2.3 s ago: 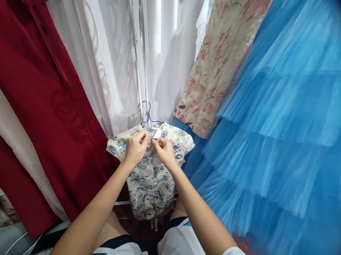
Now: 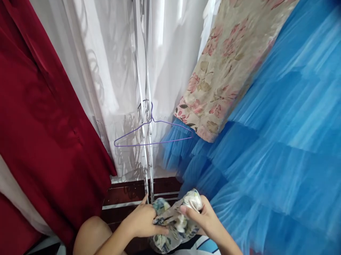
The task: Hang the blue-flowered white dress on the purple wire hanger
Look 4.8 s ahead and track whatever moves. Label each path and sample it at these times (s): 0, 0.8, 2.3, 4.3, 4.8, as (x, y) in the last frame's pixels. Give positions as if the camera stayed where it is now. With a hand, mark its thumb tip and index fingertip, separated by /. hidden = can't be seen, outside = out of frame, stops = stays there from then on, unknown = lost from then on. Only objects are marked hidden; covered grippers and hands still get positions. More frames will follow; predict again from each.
blue-flowered white dress: (175, 223) (128, 177) (157, 190) (143, 195) (142, 196)
purple wire hanger: (153, 132) (143, 125) (152, 132) (146, 142) (148, 132)
right hand: (182, 205)/(186, 211) (161, 146)/(157, 141) (198, 140)/(181, 147) (168, 208)/(164, 201) (160, 201)/(163, 210)

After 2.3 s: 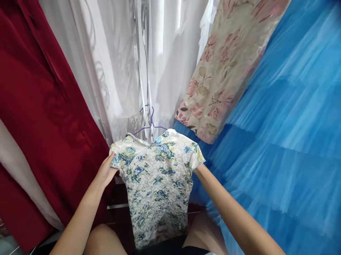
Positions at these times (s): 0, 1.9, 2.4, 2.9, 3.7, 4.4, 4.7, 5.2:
blue-flowered white dress: (157, 186) (144, 190) (144, 191) (149, 183) (145, 187) (151, 182) (150, 177) (154, 195)
purple wire hanger: (152, 134) (147, 142) (148, 133) stops
left hand: (116, 152)/(121, 150) (130, 197)/(135, 190) (120, 208)/(107, 204) (154, 201)/(151, 191) (155, 203)/(154, 202) (152, 144)/(153, 144) (116, 133)/(118, 133) (123, 170)/(124, 170)
right hand: (195, 141)/(180, 147) (166, 202)/(163, 196) (160, 196)/(162, 204) (156, 200)/(158, 209) (149, 137)/(148, 144) (152, 143)/(155, 151) (151, 157)/(155, 163) (158, 185)/(160, 190)

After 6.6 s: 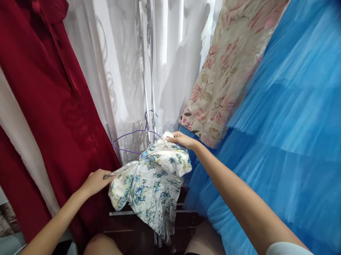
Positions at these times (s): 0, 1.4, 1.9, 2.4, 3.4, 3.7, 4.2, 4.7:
blue-flowered white dress: (153, 184) (159, 180) (99, 221) (158, 195) (154, 190) (150, 192) (148, 191) (147, 189)
purple wire hanger: (143, 141) (139, 127) (94, 190) (162, 143) (155, 136) (155, 140) (158, 133) (158, 133)
left hand: (115, 175)/(113, 180) (129, 135)/(125, 141) (132, 150)/(137, 163) (117, 155)/(134, 157) (109, 158)/(106, 153) (109, 167)/(106, 164) (112, 176)/(107, 170) (112, 184)/(100, 181)
right hand: (167, 139)/(168, 143) (177, 121)/(167, 128) (156, 172)/(150, 167) (210, 151)/(200, 151) (201, 140)/(194, 143) (182, 174)/(180, 175) (152, 185)/(152, 191) (151, 185)/(154, 191)

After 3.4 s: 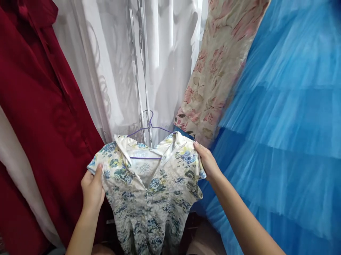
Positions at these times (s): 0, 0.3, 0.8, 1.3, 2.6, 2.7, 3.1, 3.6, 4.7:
blue-flowered white dress: (151, 195) (147, 198) (145, 196) (144, 194) (156, 184) (157, 183) (155, 179) (171, 185) (170, 207)
left hand: (103, 165)/(100, 159) (104, 174)/(100, 171) (106, 183)/(101, 178) (107, 192)/(94, 190) (151, 147)/(153, 140) (155, 142)/(157, 142) (112, 148)/(112, 147) (139, 173)/(139, 173) (144, 215)/(140, 218)
right hand: (194, 142)/(188, 145) (178, 177)/(176, 178) (149, 189)/(149, 196) (148, 190)/(151, 196) (158, 144)/(159, 148) (159, 143)/(161, 147) (155, 164)/(159, 168) (184, 174)/(187, 181) (174, 178)/(177, 179)

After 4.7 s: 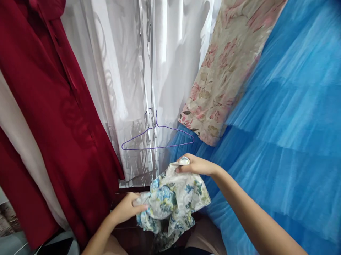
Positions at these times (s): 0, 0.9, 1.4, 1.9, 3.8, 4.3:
blue-flowered white dress: (173, 200) (158, 179) (168, 182) (160, 181) (145, 189) (146, 187)
purple wire hanger: (157, 137) (162, 136) (159, 134) (159, 135) hidden (145, 139)
left hand: (147, 206)/(143, 209) (136, 142)/(137, 139) (129, 143)/(129, 142) (118, 152)/(119, 149) unknown
right hand: (178, 172)/(181, 174) (181, 156)/(184, 138) (191, 142)/(187, 146) (199, 137)/(184, 144) (163, 196)/(161, 197) (157, 193)/(162, 202)

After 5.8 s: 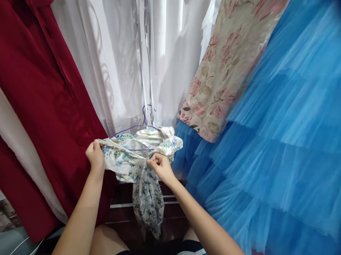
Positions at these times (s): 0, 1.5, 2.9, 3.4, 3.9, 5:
blue-flowered white dress: (144, 170) (154, 180) (156, 175) (110, 209) (152, 179) (155, 183)
purple wire hanger: (144, 136) (144, 136) (131, 128) (108, 175) (161, 128) (152, 137)
left hand: (100, 141)/(103, 144) (137, 162)/(139, 159) (126, 132)/(128, 130) (138, 139)/(152, 140) unknown
right hand: (149, 161)/(153, 164) (164, 135)/(163, 135) (171, 120)/(169, 129) (162, 163)/(159, 166) (193, 139)/(190, 145) (198, 157)/(198, 157)

